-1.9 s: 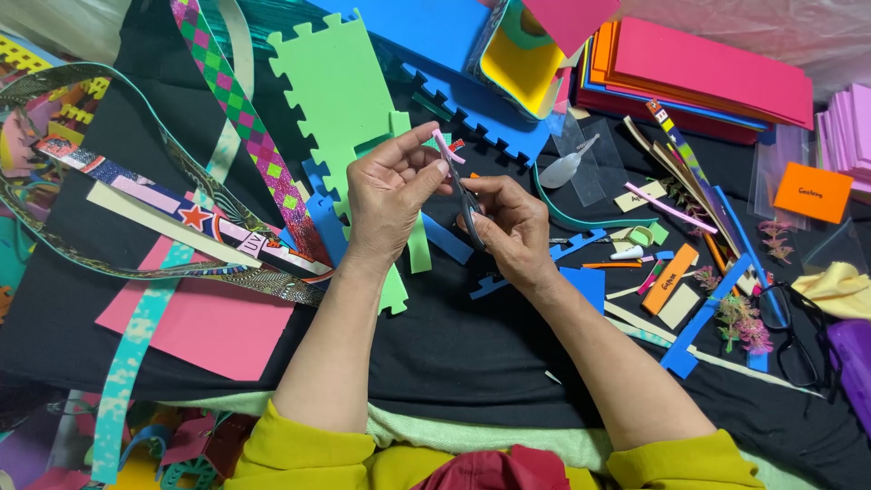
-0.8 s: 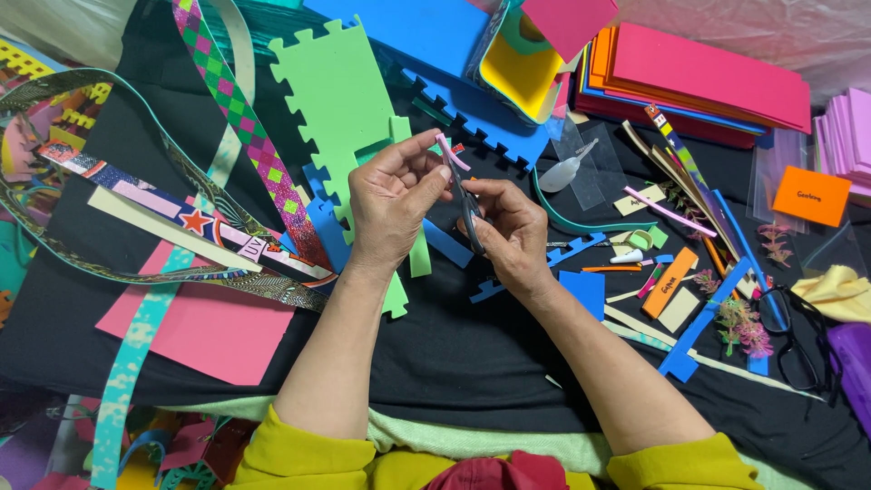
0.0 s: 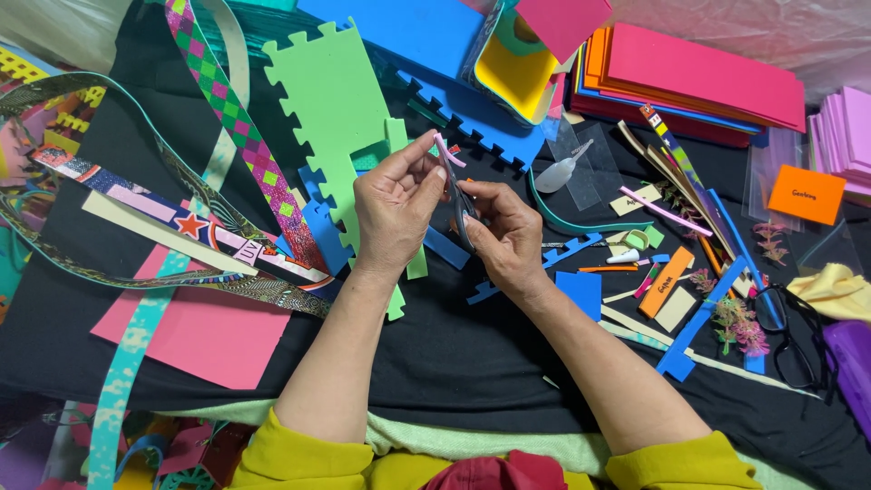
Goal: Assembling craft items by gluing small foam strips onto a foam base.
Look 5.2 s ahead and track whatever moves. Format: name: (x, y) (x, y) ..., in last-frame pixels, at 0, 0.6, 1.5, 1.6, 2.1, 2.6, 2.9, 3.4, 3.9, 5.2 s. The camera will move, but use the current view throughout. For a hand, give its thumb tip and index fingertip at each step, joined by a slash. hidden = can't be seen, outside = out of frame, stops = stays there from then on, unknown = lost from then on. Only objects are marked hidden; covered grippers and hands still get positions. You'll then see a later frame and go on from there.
blue-handled scissors: (459, 204) (458, 203) (461, 201) (462, 201) (461, 202) (461, 200) (461, 199) (463, 198) (464, 195) (453, 248)
small pink foam strip: (440, 146) (441, 144) (445, 146) (446, 147) (446, 147) (447, 148) (445, 148) (448, 151) (451, 152) (468, 177)
thin curved pink foam sliver: (455, 159) (457, 158) (461, 161) (462, 161) (463, 162) (464, 162) (462, 159) (466, 158) (469, 150) (481, 175)
left hand: (447, 172)/(435, 130) (448, 171)/(437, 129) (450, 176)/(436, 132) (450, 176)/(437, 133) (452, 176)/(440, 135) (452, 177)/(440, 136) (450, 177)/(440, 135) (452, 181)/(444, 137) (456, 183)/(451, 141) (467, 194)/(472, 174)
right hand: (461, 217)/(462, 180) (461, 215)/(462, 180) (460, 215)/(465, 180) (461, 217)/(466, 180) (461, 216)/(466, 182) (464, 215)/(467, 179) (463, 214)/(465, 180) (467, 211)/(470, 179) (466, 207)/(469, 176) (476, 200)/(466, 194)

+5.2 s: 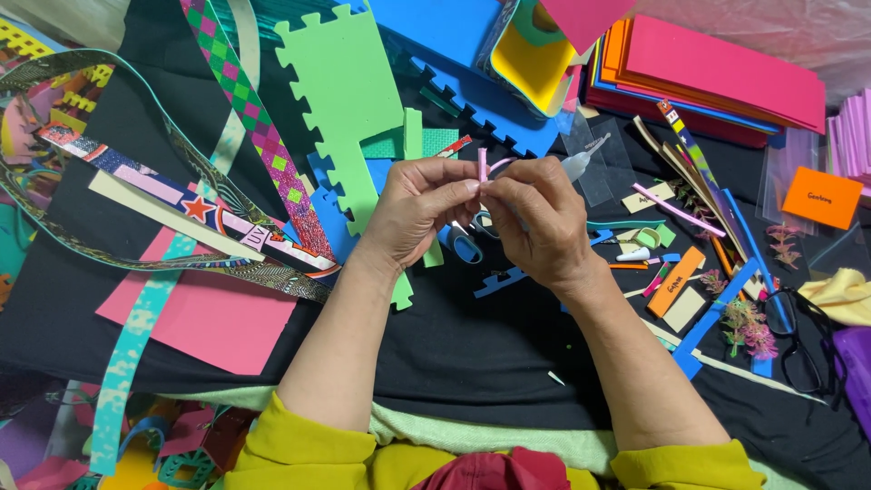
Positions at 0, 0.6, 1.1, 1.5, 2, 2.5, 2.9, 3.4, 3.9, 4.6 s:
small pink foam strip: (482, 167) (486, 174) (490, 181) (489, 190) (500, 187) (499, 188) (502, 182) (502, 182) (494, 180) (466, 157)
left hand: (480, 185)/(485, 165) (488, 179)/(491, 168) (491, 190)/(493, 183) (492, 197)/(494, 193) (488, 192)/(501, 184) (494, 196)/(502, 187) (511, 195)/(502, 160) (505, 185)/(506, 164) (492, 187)/(496, 168) (467, 172)/(470, 148)
right hand: (490, 191)/(479, 185) (501, 182)/(495, 182) (499, 183)/(496, 175) (495, 193)/(485, 176) (509, 184)/(500, 172) (508, 187)/(504, 178) (511, 181)/(508, 171) (508, 185)/(510, 171) (511, 185)/(513, 153) (571, 191)/(588, 149)

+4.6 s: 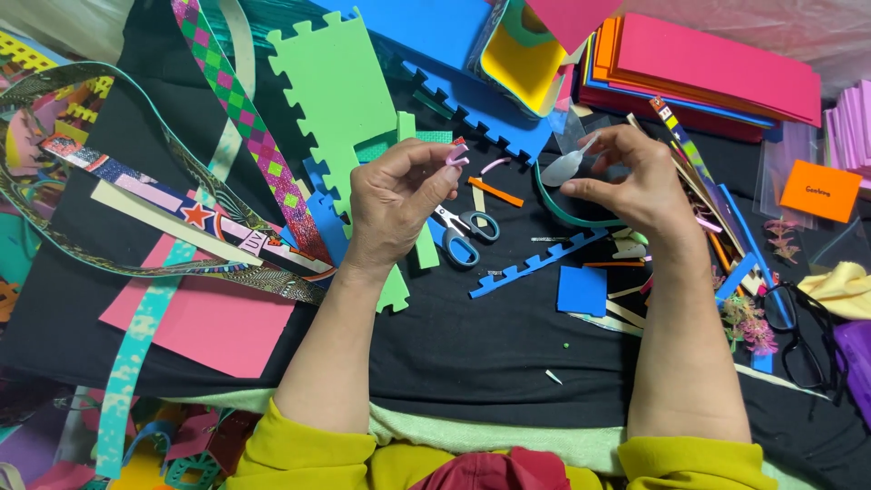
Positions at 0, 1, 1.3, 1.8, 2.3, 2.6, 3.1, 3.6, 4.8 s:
small pink foam strip: (456, 158) (454, 167) (451, 163) (470, 178) (476, 183) stops
white glue bottle: (563, 167) (618, 147) (603, 144) (610, 170) (602, 175) (600, 176) (597, 178) (594, 181) (592, 182)
left hand: (458, 173)/(460, 149) (448, 181)/(463, 163) (447, 177)/(460, 158) (462, 188)/(477, 176) (470, 195)/(483, 179) stops
right hand: (564, 189)/(581, 148) (603, 171)/(628, 119) (589, 167)/(606, 121) (603, 180)/(614, 149) (585, 190)/(595, 156) (585, 189)/(597, 157) (584, 189)/(593, 160) stops

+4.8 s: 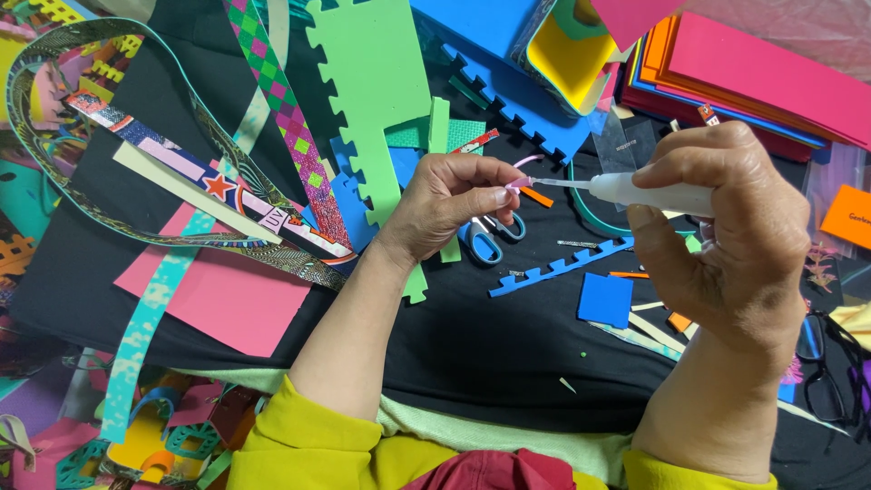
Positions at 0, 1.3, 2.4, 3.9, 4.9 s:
small pink foam strip: (519, 184) (517, 182) (519, 183) (373, 95) (393, 105)
white glue bottle: (656, 193) (641, 205) (640, 207) (613, 145) (599, 153)
light green foam strip: (438, 129) (438, 129) (438, 129) (438, 129) (432, 184)
left hand: (511, 195)/(527, 180) (508, 193)/(525, 178) (512, 195)/(527, 178) (373, 108)/(378, 90) (395, 119)/(396, 101)
right hand: (633, 196)/(648, 174) (621, 201)/(632, 192) (616, 205)/(629, 195) (591, 155)/(646, 118) (438, 143)/(460, 84)

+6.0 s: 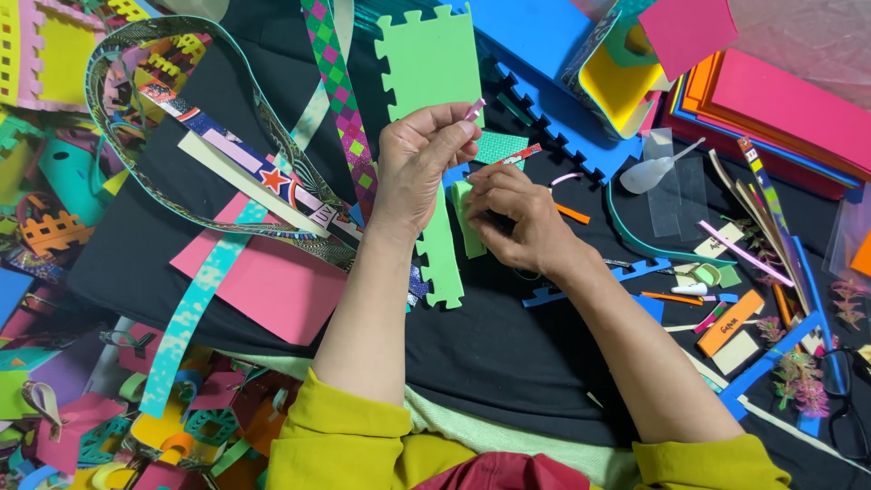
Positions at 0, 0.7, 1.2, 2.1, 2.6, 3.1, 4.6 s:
small pink foam strip: (474, 110) (468, 107) (468, 106) (469, 106) (499, 122) (467, 113) (486, 111)
light green foam strip: (468, 218) (478, 226) (479, 228) (505, 228) (547, 173) (509, 192) (518, 185)
left hand: (472, 121)/(476, 109) (466, 119)/(469, 105) (464, 120)/(472, 106) (465, 121)/(473, 105) (502, 135)/(502, 120) (474, 122)/(471, 112) (486, 123)/(491, 115)
right hand: (472, 218)/(469, 219) (472, 244)/(464, 197) (476, 254)/(466, 203) (486, 253)/(503, 192) (513, 187)/(570, 146) (503, 210)/(509, 163) (553, 166)/(525, 166)

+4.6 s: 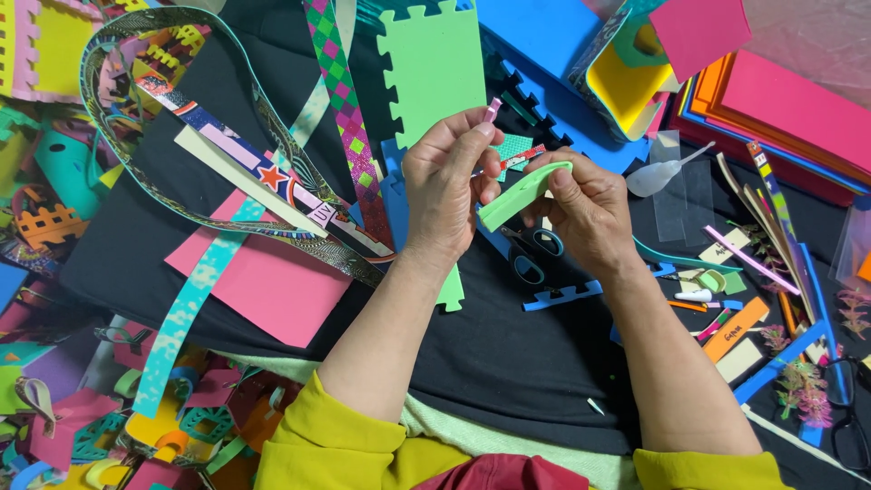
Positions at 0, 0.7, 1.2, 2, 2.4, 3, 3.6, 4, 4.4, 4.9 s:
small pink foam strip: (491, 112) (521, 130) (536, 141) (528, 142) (537, 140) (551, 152) (556, 150) (562, 149) (595, 139) (591, 153)
light green foam strip: (524, 192) (561, 183) (568, 170) (539, 220) (539, 220) (539, 220) (539, 220) (539, 220) (521, 205) (525, 170)
light green foam puzzle mat: (434, 86) (434, 86) (434, 86) (434, 86) (434, 86) (434, 86) (434, 86) (434, 86) (434, 86) (444, 141)
left hand: (490, 124)/(496, 116) (525, 140)/(524, 125) (536, 151)/(539, 138) (531, 150)/(528, 139) (539, 153)/(537, 134) (553, 158)/(549, 140) (553, 157)/(551, 141) (550, 160)/(551, 135) (483, 189)/(505, 167) (500, 178)/(507, 170)
right hand: (559, 169)/(529, 168) (582, 167)/(558, 139) (580, 140)/(533, 157) (548, 164)/(544, 160) (543, 157)/(540, 139) (559, 163)/(549, 137) (562, 159)/(556, 134) (567, 158)/(566, 134) (597, 146)/(595, 127) (584, 162)/(587, 137)

